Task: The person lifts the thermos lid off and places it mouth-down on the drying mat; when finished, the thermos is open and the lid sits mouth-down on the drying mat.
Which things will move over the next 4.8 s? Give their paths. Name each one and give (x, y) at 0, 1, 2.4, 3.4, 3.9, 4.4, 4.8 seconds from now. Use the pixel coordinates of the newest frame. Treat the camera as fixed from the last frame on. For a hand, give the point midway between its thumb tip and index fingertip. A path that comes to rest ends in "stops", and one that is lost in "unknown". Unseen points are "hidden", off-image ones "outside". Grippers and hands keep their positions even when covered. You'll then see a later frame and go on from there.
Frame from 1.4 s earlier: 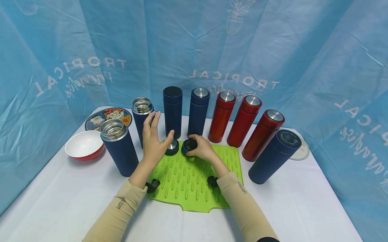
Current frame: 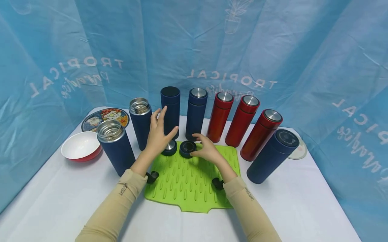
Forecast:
navy blue thermos body: (172, 119) (172, 119) (172, 118) (172, 113) (179, 128) (184, 135) (185, 144)
navy lid with black top: (170, 94) (170, 94) (170, 94) (171, 88) (184, 105) (213, 124) (220, 143)
left hand: (168, 117) (168, 113) (166, 108) (168, 104) (179, 116) (191, 132) (197, 144)
right hand: (187, 144) (214, 148) unknown

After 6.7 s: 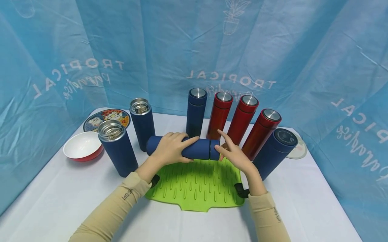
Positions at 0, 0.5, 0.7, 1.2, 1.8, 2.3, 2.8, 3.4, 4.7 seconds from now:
navy blue thermos body: (179, 147) (179, 147) (178, 147) (178, 147) (178, 147) (178, 147) (178, 147) (181, 135) (175, 112)
left hand: (192, 150) (191, 149) (191, 149) (191, 149) (190, 150) (190, 150) (189, 149) (183, 131) (170, 105)
right hand: (211, 138) (211, 148) (213, 137) (212, 142) (212, 138) (211, 143) (214, 146) (216, 148) (211, 155)

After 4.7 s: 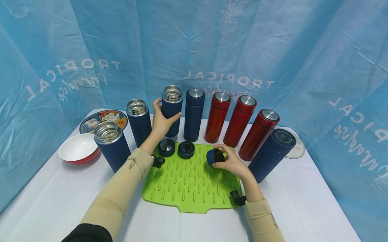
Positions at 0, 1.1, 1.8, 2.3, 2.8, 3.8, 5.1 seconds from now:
navy lid with black top: (215, 157) (211, 151) (206, 150) (205, 150) stops
left hand: (168, 106) (166, 108) (164, 108) (162, 110) (165, 119) (176, 125) (188, 114)
right hand: (209, 156) (205, 149) (200, 149) (200, 148) (198, 149) (209, 145) (221, 155)

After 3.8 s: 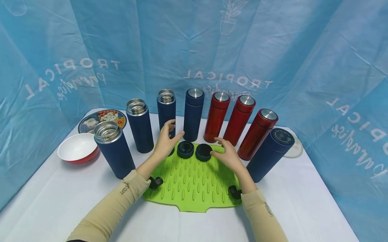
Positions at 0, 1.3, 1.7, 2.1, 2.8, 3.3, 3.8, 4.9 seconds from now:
navy blue thermos body: (193, 120) (193, 119) (192, 119) (191, 121) (187, 120) (183, 135) (183, 146) (181, 147)
navy lid with silver top: (195, 96) (194, 96) (195, 96) (193, 99) (195, 94) (218, 130) (220, 148) (218, 150)
left hand: (176, 125) (187, 114) (188, 114) (188, 115) (185, 115) (189, 134) (194, 149) (192, 149)
right hand: (208, 144) (220, 154) unknown

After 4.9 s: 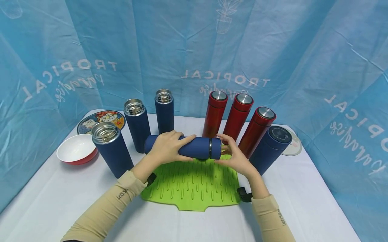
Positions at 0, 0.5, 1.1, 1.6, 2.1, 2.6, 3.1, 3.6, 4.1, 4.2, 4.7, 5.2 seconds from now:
navy blue thermos body: (179, 147) (179, 147) (179, 147) (179, 147) (178, 147) (178, 147) (178, 146) (181, 136) (181, 117) (181, 114) (191, 113) (190, 114)
left hand: (190, 149) (191, 149) (190, 150) (190, 150) (190, 150) (189, 150) (188, 147) (184, 134) (178, 108) (178, 104) (186, 106) (186, 108)
right hand: (211, 147) (212, 142) (211, 149) (215, 139) (214, 144) (213, 149) stops

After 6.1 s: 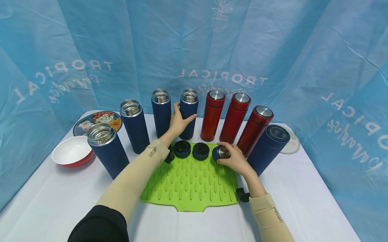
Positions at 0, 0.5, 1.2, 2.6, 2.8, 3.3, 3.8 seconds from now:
left hand: (184, 108) (183, 109) (178, 116) (175, 139) (176, 139) (189, 130) (196, 143)
right hand: (213, 152) (213, 151) (214, 150) (213, 148) (213, 145) (216, 147) (217, 137)

